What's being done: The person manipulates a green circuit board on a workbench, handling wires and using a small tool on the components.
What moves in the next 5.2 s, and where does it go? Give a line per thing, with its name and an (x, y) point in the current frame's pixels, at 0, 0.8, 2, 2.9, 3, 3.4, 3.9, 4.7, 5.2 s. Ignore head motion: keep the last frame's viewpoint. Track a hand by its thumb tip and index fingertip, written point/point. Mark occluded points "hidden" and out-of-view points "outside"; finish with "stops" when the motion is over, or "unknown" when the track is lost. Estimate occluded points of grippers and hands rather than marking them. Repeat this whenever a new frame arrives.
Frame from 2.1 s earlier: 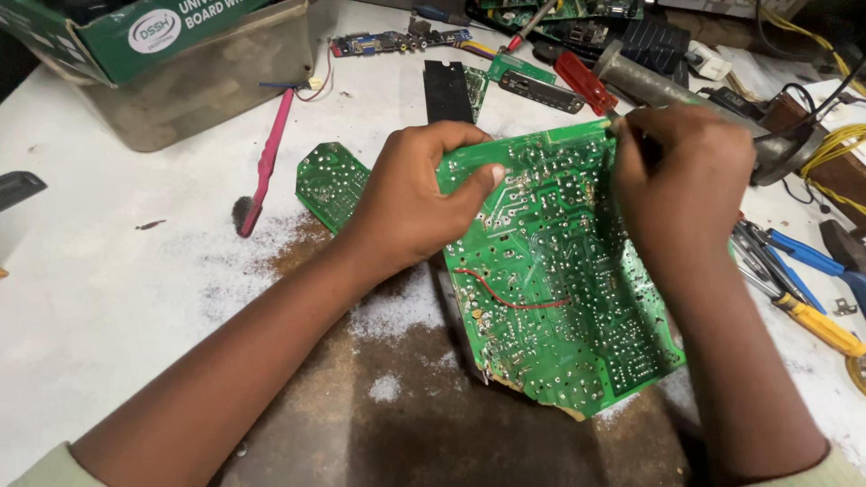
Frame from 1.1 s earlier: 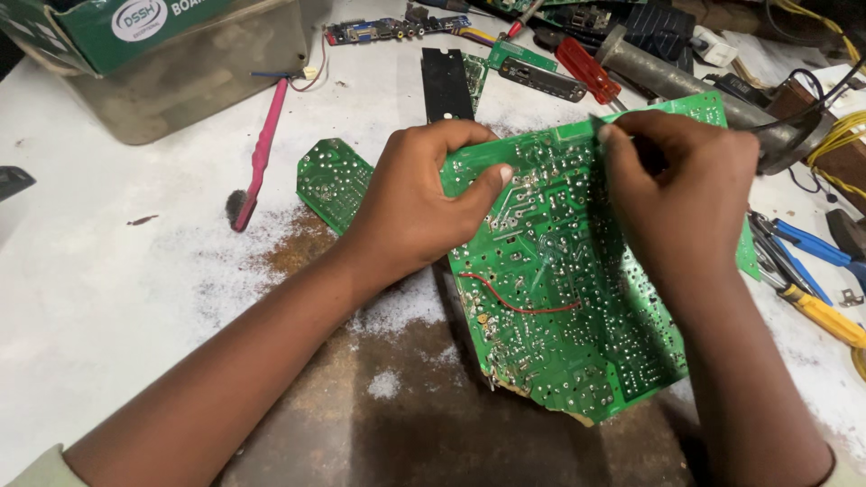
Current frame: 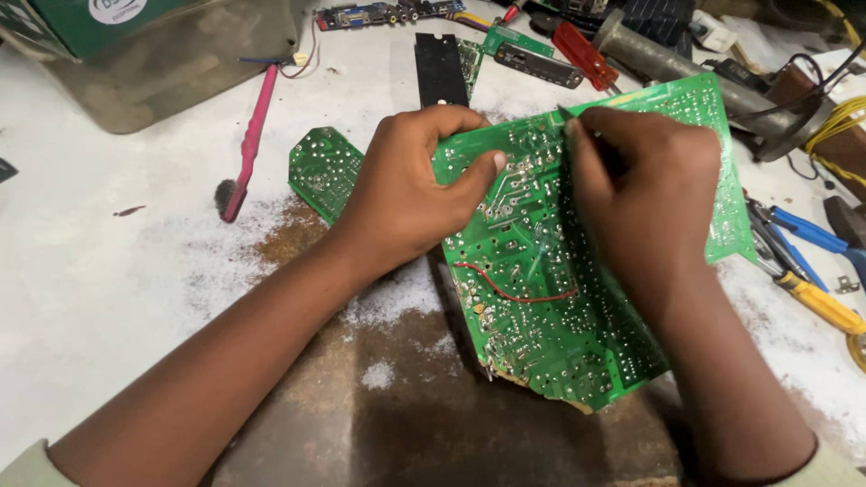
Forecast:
small metal blade: (566, 114) (602, 98) (553, 126) (561, 120) (554, 116) (569, 118) stops
right hand: (595, 127)/(601, 118) (597, 111)/(604, 106) (577, 135)/(582, 129) (576, 121)/(585, 119) (566, 125)/(578, 124) (580, 126)/(589, 122) (605, 125)/(596, 112) (613, 133)/(594, 122) (609, 137)/(590, 120)

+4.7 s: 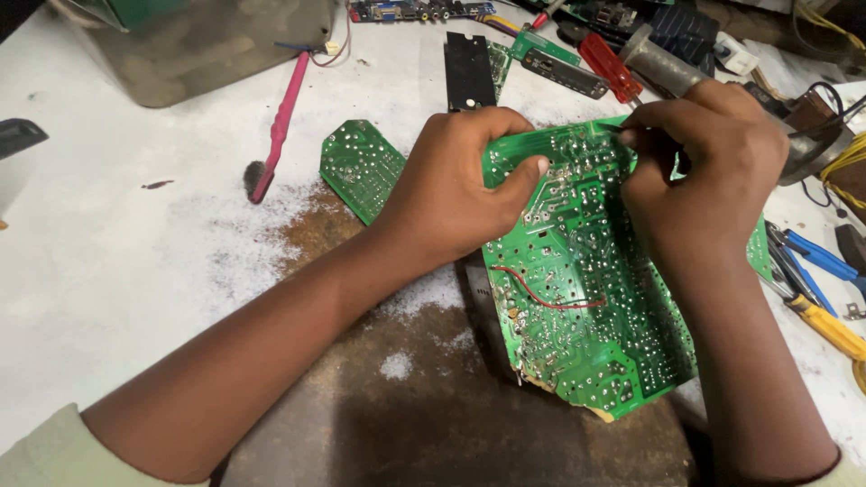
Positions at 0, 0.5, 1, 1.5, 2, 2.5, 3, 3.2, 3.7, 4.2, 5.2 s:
small metal blade: (613, 129) (615, 128) (611, 132) (613, 125) (613, 131) (612, 126) (614, 136) (612, 125) (630, 124) (601, 116) (595, 115)
right hand: (656, 147)/(639, 134) (651, 151)/(635, 133) (649, 152)/(635, 133) (647, 154)/(632, 130) (649, 153)/(635, 135) (647, 155)/(633, 131) (647, 160)/(636, 138) (642, 159)/(633, 131) (650, 135)/(648, 125) (624, 121)/(631, 123) (612, 122)/(624, 123)

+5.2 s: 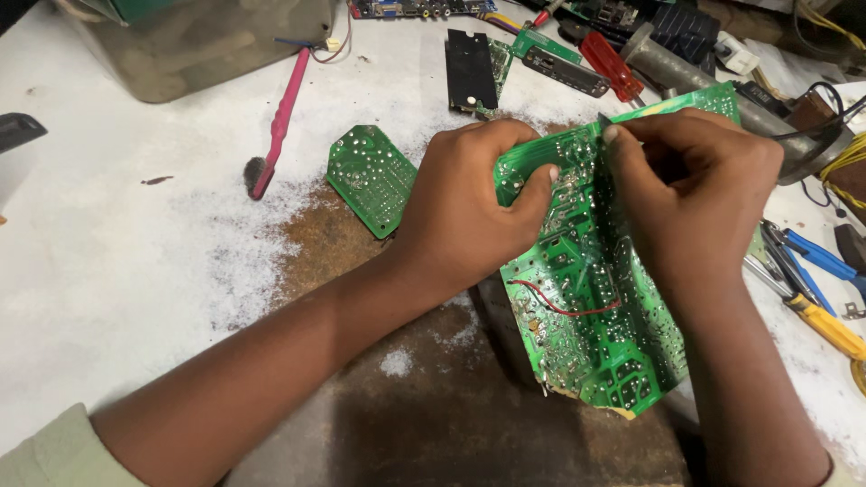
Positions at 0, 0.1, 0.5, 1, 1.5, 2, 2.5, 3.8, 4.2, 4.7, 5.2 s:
small metal blade: (604, 120) (620, 115) (617, 115) (605, 123) (631, 114) (599, 127) (607, 126) (607, 128) (640, 111) (632, 114) (612, 126)
right hand: (621, 129)/(632, 129) (625, 123)/(636, 125) (621, 125)/(633, 127) (616, 133)/(629, 135) (632, 122)/(645, 130) (625, 136)/(633, 138) (622, 132)/(629, 134) (630, 137)/(636, 136) (638, 125)/(646, 123) (636, 124)/(643, 129) (625, 132)/(633, 132)

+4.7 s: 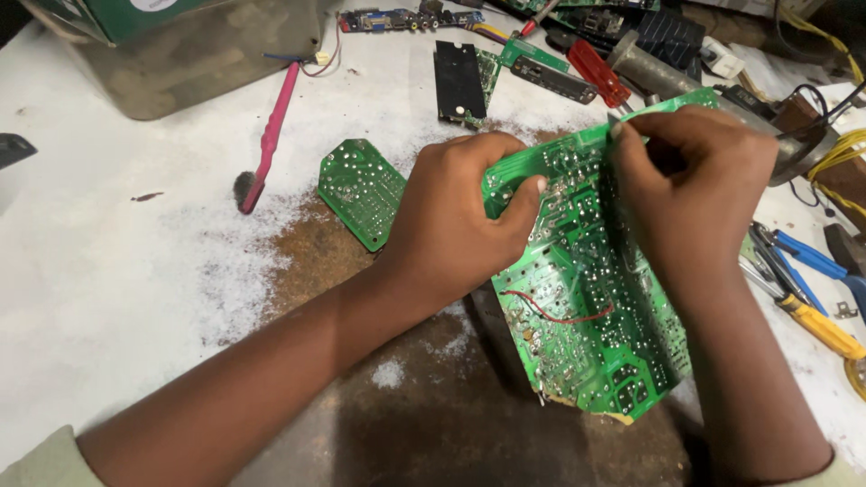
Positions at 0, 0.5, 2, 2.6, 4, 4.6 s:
small metal blade: (613, 119) (594, 131) (608, 128) (598, 127) (599, 131) (626, 131)
right hand: (617, 128)/(624, 133) (607, 137)/(614, 137) (617, 135)/(624, 137) (613, 134)/(615, 138) (619, 138)/(622, 129) (640, 146)/(638, 136)

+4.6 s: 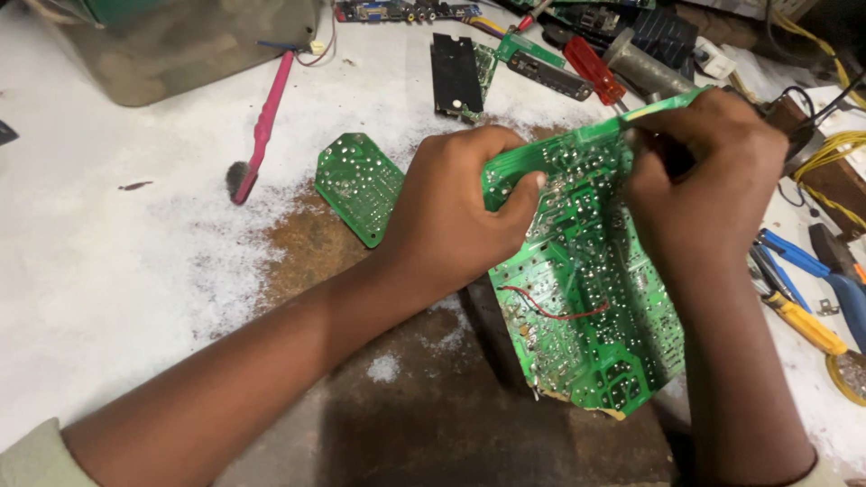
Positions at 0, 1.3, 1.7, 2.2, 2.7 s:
small metal blade: (626, 127) (620, 120) (591, 130) (620, 123) (598, 129)
right hand: (641, 143)/(639, 133) (631, 132)/(632, 139) (619, 137)/(621, 140) (630, 133)/(637, 141) (621, 135)/(622, 137)

